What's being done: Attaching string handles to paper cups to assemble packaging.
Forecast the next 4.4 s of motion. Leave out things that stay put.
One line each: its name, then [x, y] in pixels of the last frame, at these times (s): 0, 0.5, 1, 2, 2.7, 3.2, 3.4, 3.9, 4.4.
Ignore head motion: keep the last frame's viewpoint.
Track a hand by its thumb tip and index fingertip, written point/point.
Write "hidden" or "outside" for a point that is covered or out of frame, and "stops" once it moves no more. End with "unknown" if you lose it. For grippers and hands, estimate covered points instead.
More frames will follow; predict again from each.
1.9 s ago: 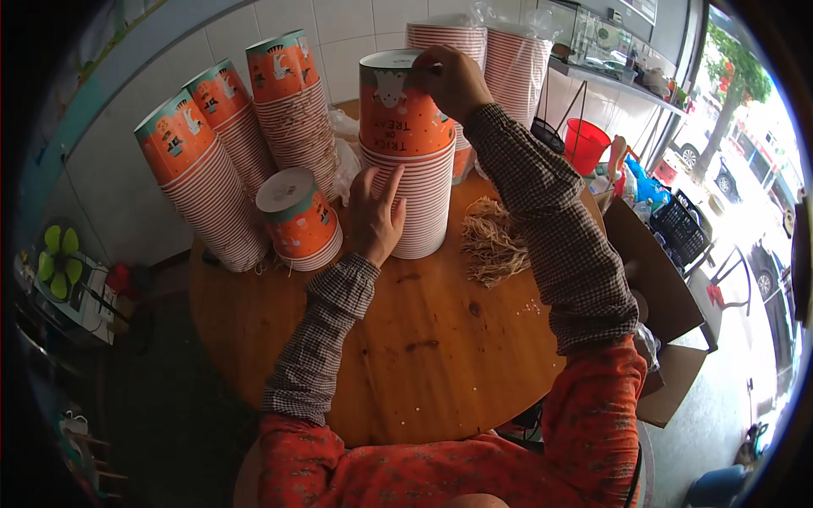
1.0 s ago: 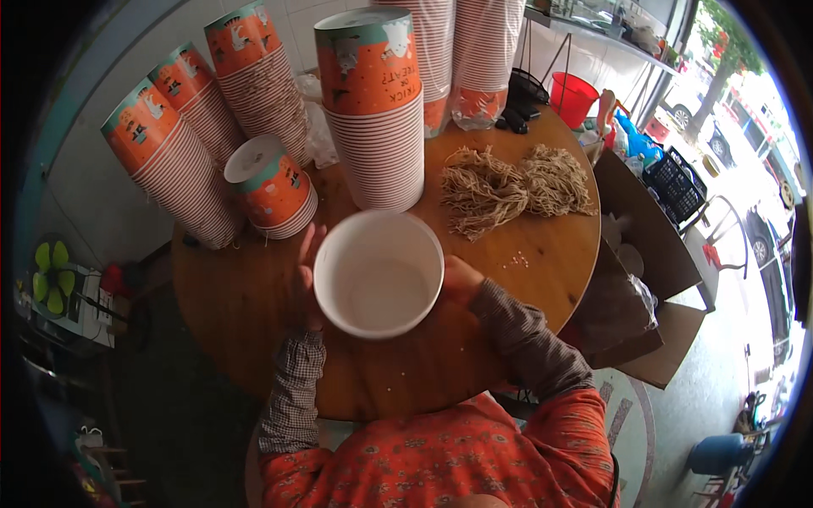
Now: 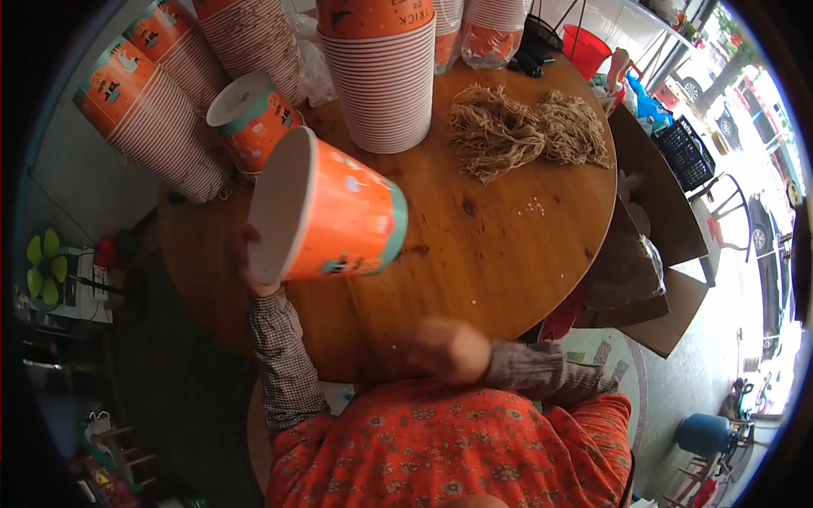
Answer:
orange paper bucket cup: [324, 210] [311, 217] [317, 234] [286, 244] [318, 244] [390, 217] [405, 210] [419, 212] [396, 216]
left hand: [250, 235]/[259, 236] [229, 230]/[244, 243] [228, 229]/[248, 247] [241, 259]/[213, 239] [257, 249]/[244, 225] [301, 215]/[314, 235] [323, 216]/[332, 230] [337, 220]/[345, 235] [318, 217]/[325, 235]
right hand: [422, 358]/[409, 341] [480, 267]/[483, 229] [512, 228]/[521, 187] [331, 163]/[321, 147] [532, 205]/[514, 191] [526, 187]/[533, 167] [566, 185]/[555, 175] [555, 162]/[551, 148] [502, 209]/[493, 211]

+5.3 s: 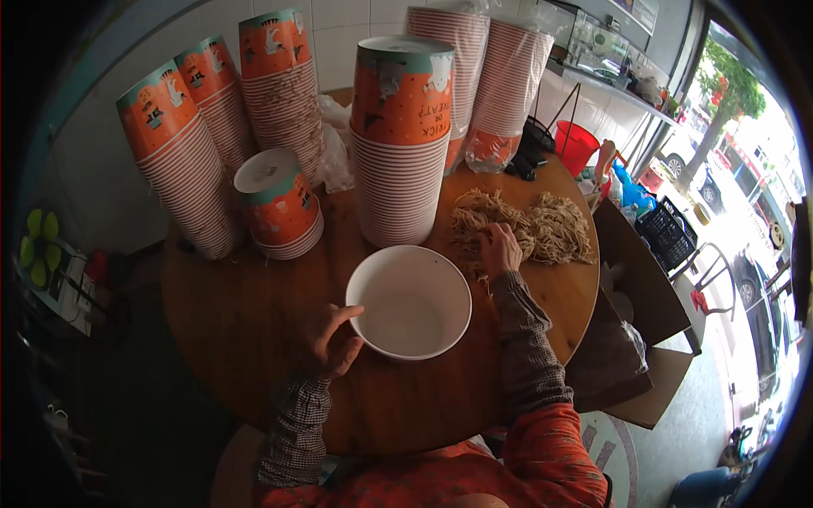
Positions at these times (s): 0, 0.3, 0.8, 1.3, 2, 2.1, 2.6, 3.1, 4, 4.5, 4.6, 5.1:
orange paper bucket cup: [408, 302] [374, 282] [347, 271] [347, 271] [347, 271] [347, 271] [348, 270] [344, 267] [335, 274] [340, 276] [341, 276] [330, 285]
piece of twine string: hidden [486, 236] [467, 265] [440, 299] [440, 291] [443, 295] [441, 296] [442, 292] [427, 290] [422, 289] stops
left hand: [366, 337]/[356, 308] [353, 327]/[332, 309] [330, 324]/[313, 314] [375, 326]/[369, 330] [378, 317]/[374, 312] [377, 316]/[375, 313] [373, 313]/[376, 310] [339, 311]/[340, 302] [358, 312]/[353, 302] [364, 320]/[366, 301] [363, 321]/[365, 305] [362, 314]/[366, 309]
right hand: [483, 235]/[488, 231] [486, 232]/[487, 230] [415, 294]/[409, 285] [393, 333]/[388, 319] [390, 316]/[390, 313] [390, 316]/[390, 316] [389, 315]/[391, 315] [395, 299]/[394, 298] [385, 307]/[384, 304] [376, 314]/[380, 310] stops

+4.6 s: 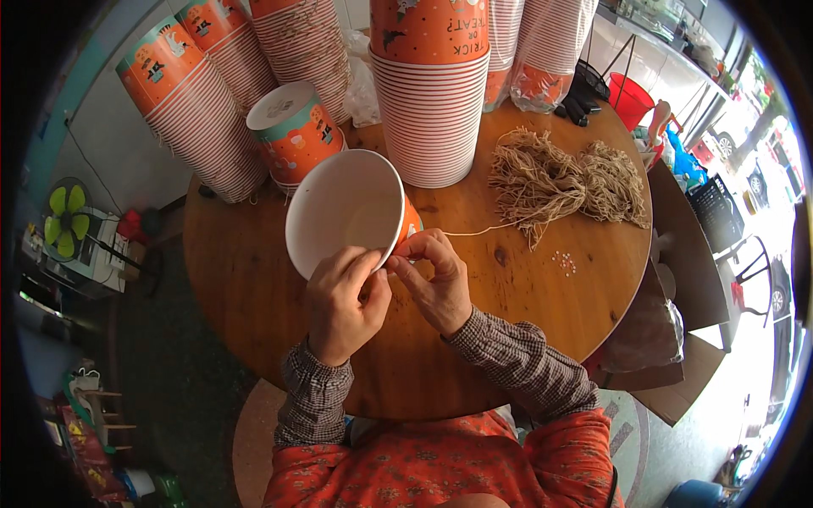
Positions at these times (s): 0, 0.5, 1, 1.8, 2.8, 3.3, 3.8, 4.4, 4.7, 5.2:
orange paper bucket cup: [351, 215] [340, 226] [331, 267] [366, 268] [428, 256] stops
piece of twine string: [452, 234] [447, 235] [459, 246] [496, 262] [438, 244] [454, 250] [446, 253] [457, 261] [457, 263] [447, 262]
left hand: [377, 269]/[381, 250] [379, 259]/[385, 254] [354, 249]/[354, 246] [429, 260]/[424, 225] [421, 241]/[424, 244] [432, 219]/[436, 230] [426, 239]/[428, 237] [439, 239]/[442, 241] [439, 238]/[443, 244] [430, 224]/[437, 222]
right hand: [394, 262]/[399, 255] [394, 265]/[402, 256] [396, 267]/[400, 252] [414, 264]/[409, 248] [454, 248]/[455, 229] [457, 218]/[452, 213] [458, 224]/[459, 213] [446, 248]/[450, 238] [447, 235]/[446, 230] [445, 227]/[448, 220]

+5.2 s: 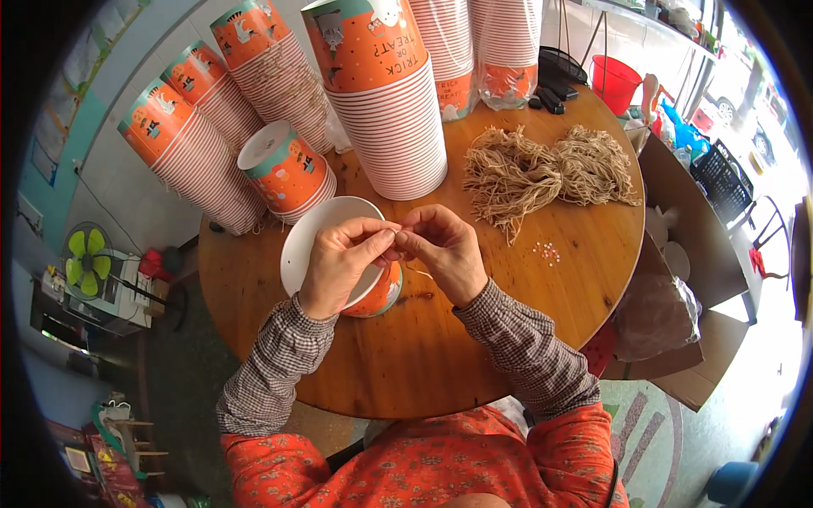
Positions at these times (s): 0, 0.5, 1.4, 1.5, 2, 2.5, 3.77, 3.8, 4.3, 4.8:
piece of twine string: [409, 264] [401, 248] [395, 245] [395, 245] [398, 237] [397, 241] [394, 232] [394, 233] [398, 233] [408, 233]
left hand: [387, 231]/[397, 230] [385, 227]/[394, 226] [386, 232]/[382, 225] [385, 231]/[382, 223] [389, 233]/[391, 235] [389, 238]/[391, 235] [382, 228]/[393, 231] [382, 229]/[393, 232] [379, 223]/[385, 232] [390, 235]/[394, 237]
right hand: [402, 233]/[407, 226] [401, 236]/[401, 235] [398, 240]/[397, 241] [398, 240]/[398, 241] [400, 240]/[401, 241] [401, 243]/[403, 240] [398, 241]/[405, 225] [399, 241]/[406, 226] [413, 227]/[413, 228] [430, 215]/[430, 222]

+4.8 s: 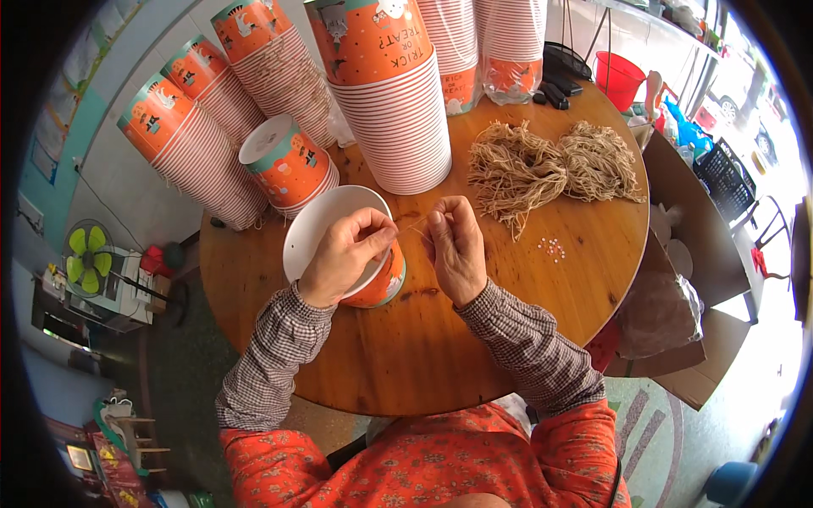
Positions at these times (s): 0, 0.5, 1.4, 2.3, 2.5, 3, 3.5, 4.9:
orange paper bucket cup: [343, 246] [343, 246] [372, 243] [361, 240] [361, 240] [359, 240] [334, 242] [347, 249]
piece of twine string: [412, 229] [414, 232] [437, 221] [437, 248] [429, 226] [429, 224] [395, 202] [387, 220]
left hand: [394, 230]/[397, 232] [404, 237]/[407, 229] [316, 287]/[329, 280] [428, 268]/[425, 267] [423, 229]/[419, 226] [417, 240]/[411, 229] [330, 291]/[329, 282] [387, 265]/[385, 247]
right hand: [434, 210]/[434, 217] [425, 220]/[429, 206] [515, 174]/[502, 167] [459, 201]/[450, 184] [437, 221]/[425, 209] [451, 206]/[447, 209] [490, 178]/[487, 174] [403, 241]/[396, 249]

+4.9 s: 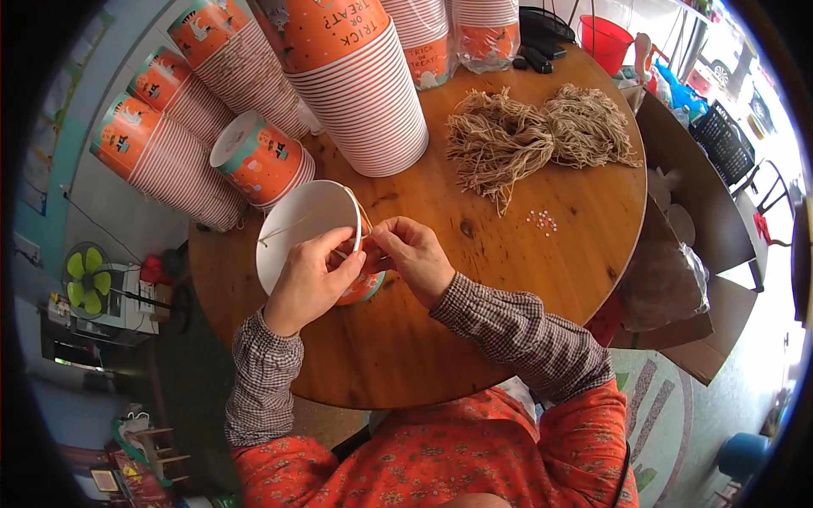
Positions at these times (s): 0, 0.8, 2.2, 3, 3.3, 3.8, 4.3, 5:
orange paper bucket cup: [318, 243] [319, 243] [327, 237] [334, 235] stops
piece of twine string: [357, 207] [358, 207] [366, 214] [360, 217] [360, 220] [362, 210] [373, 218] [374, 237]
left hand: [360, 255]/[358, 236] [347, 235]/[345, 230] [357, 225]/[360, 224] [368, 225]/[372, 226] [370, 231]/[376, 233] [378, 232]/[382, 225] [372, 225]/[378, 230] [368, 232]/[380, 233]
right hand: [376, 227]/[371, 237] [374, 230]/[375, 220] [392, 204]/[390, 206] [382, 221]/[372, 219] [383, 225]/[373, 212] [394, 218]/[393, 216] [418, 194]/[420, 191] [383, 232]/[378, 226]

